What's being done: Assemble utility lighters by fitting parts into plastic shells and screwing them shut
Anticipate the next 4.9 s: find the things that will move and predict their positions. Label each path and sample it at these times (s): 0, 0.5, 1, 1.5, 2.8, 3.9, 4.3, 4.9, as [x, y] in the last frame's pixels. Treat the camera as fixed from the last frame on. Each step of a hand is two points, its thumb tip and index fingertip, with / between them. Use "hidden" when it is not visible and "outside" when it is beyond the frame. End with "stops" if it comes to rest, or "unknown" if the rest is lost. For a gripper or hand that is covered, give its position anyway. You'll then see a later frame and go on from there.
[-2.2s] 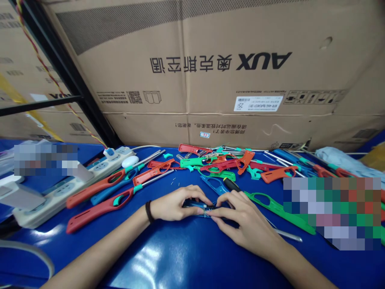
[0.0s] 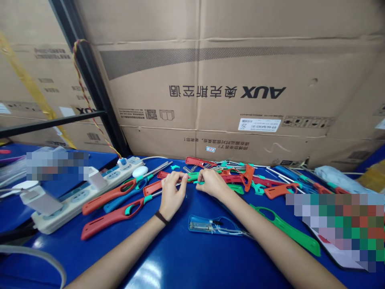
small teal trigger piece: hidden [220, 202] [221, 197] [216, 204] [224, 222] stops
left hand: [187, 175]/[188, 181] [208, 201]/[206, 196] [207, 209]/[206, 197] [215, 211]/[212, 206] [222, 236]/[220, 230] [217, 234]/[222, 233] [215, 231]/[223, 235] [215, 230]/[223, 234]
right hand: [199, 184]/[199, 182] [221, 194]/[223, 184] [224, 196]/[223, 193] [217, 207]/[221, 205] [239, 228]/[236, 234] [234, 227]/[233, 231] [237, 227]/[230, 232] [234, 228]/[232, 236]

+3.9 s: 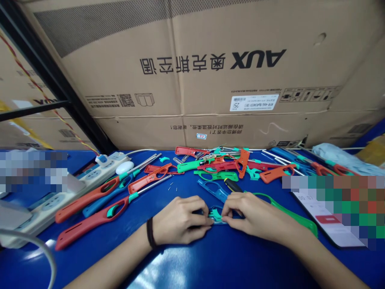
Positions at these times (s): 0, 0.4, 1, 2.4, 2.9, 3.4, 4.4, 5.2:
blue lighter body with metal nozzle: [218, 222] [216, 221] [215, 220] [215, 220] [214, 219] [213, 219] [217, 219] [224, 217]
left hand: [209, 228]/[215, 226] [206, 225]/[215, 228] [206, 225]/[215, 227] [205, 226]/[212, 228] [203, 227]/[211, 228] [202, 225]/[209, 228] [201, 225]/[210, 229] [212, 244]/[227, 221]
right hand: [228, 218]/[226, 223] [230, 218]/[223, 224] [228, 219]/[226, 228] [225, 217]/[224, 224] [225, 217]/[221, 225] [225, 217]/[218, 223] [227, 213]/[218, 218] [248, 194]/[239, 199]

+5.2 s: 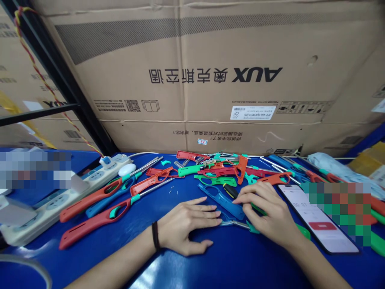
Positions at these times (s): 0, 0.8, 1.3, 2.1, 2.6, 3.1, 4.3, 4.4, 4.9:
blue lighter shell half: [223, 201] [223, 201] [223, 201] [223, 201] [223, 201] [218, 200] [213, 199] [199, 190] [206, 190]
left hand: [211, 247]/[225, 224] [206, 226]/[220, 222] [206, 225]/[220, 223] [203, 219]/[217, 219] [203, 220]/[218, 218] [205, 217]/[218, 209] [204, 209]/[213, 200] [196, 194]/[197, 184] [200, 196]/[201, 181]
right hand: [246, 199]/[237, 204] [231, 217]/[232, 214] [243, 227]/[239, 227] [239, 225]/[233, 230] [241, 224]/[236, 230] [221, 205]/[220, 195] [222, 183]/[221, 188] [224, 180]/[229, 184] [221, 187]/[221, 186]

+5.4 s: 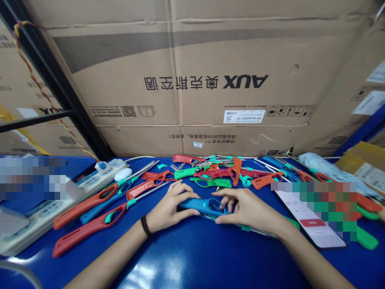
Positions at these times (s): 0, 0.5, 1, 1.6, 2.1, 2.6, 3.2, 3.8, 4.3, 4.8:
blue lighter body with metal nozzle: [215, 217] [213, 215] [213, 215] [213, 213] [213, 214] [212, 213] [210, 212] [209, 208] [207, 209] [212, 200]
left hand: [198, 214]/[201, 200] [199, 219]/[202, 204] [196, 216]/[201, 202] [194, 214]/[199, 202] [193, 214]/[200, 202] [192, 214]/[200, 199] [192, 213]/[198, 199] [193, 211]/[197, 198] [198, 214]/[195, 208] [194, 210]/[193, 202]
right hand: [217, 224]/[212, 197] [220, 223]/[213, 205] [221, 221]/[214, 205] [222, 220]/[212, 204] [221, 220]/[211, 204] [221, 221]/[212, 204] [217, 218]/[213, 204] [214, 212]/[206, 201] [213, 210]/[207, 204] [223, 205]/[218, 194]

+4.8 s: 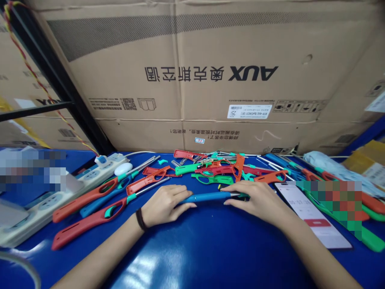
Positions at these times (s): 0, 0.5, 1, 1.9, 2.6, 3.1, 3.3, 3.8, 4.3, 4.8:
blue lighter body with metal nozzle: [214, 197] [209, 202] [212, 221] [223, 228] [221, 222] stops
blue lighter shell half: [206, 196] [202, 199] [206, 224] [214, 226] stops
tiny metal screw: hidden hidden hidden hidden hidden hidden [169, 187] [190, 206] [190, 226] hidden
left hand: [195, 207]/[194, 199] [197, 207]/[190, 210] [214, 234]/[205, 231] [203, 244]/[213, 211] [198, 206]/[196, 208] [167, 188]/[165, 189] [168, 188]/[167, 189] [187, 206]/[186, 206] [188, 225]/[188, 228] [192, 227]/[192, 231]
right hand: [225, 203]/[220, 192] [218, 198]/[217, 197] [213, 196]/[215, 213] [244, 200]/[244, 190] [235, 198]/[234, 192] [231, 196]/[232, 193] stops

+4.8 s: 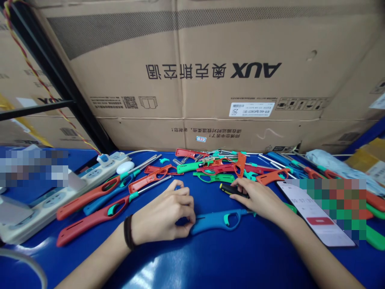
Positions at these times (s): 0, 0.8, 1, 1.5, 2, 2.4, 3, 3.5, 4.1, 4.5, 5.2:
blue lighter body with metal nozzle: [223, 220] [227, 215] [221, 215] [219, 216] [214, 216] [217, 217] [220, 224] [218, 222] [256, 232] [256, 232] [246, 219]
blue lighter shell half: [215, 221] [220, 215] [215, 215] [213, 216] [207, 217] [210, 217] [209, 223] [211, 223] [256, 235] [256, 235] [243, 217]
small teal trigger piece: [227, 218] [227, 218] [227, 218] [227, 218] [227, 218] [227, 218] [227, 218] [227, 218] [227, 218] [236, 220] [250, 223]
black and yellow screwdriver: [231, 190] [227, 174] [212, 178] [214, 180] [222, 196] [222, 193] [218, 202] [205, 193] [219, 211] [251, 178] [252, 175]
left hand: [194, 225]/[194, 229] [204, 229]/[210, 210] [203, 228]/[207, 210] [203, 228]/[207, 210] [203, 228]/[204, 214] [203, 229]/[208, 211] [205, 237]/[208, 219] [202, 234]/[207, 214] [204, 231]/[204, 223] [238, 256]/[232, 218] [220, 225]/[222, 211]
right hand: [233, 195]/[233, 190] [222, 180]/[228, 169] [206, 187]/[213, 174] [207, 189]/[214, 176] [206, 200]/[214, 189] [217, 189]/[215, 184] [219, 199]/[215, 193] [211, 177]/[198, 185] [229, 177]/[214, 195] [291, 157]/[270, 170] [271, 146]/[253, 155]

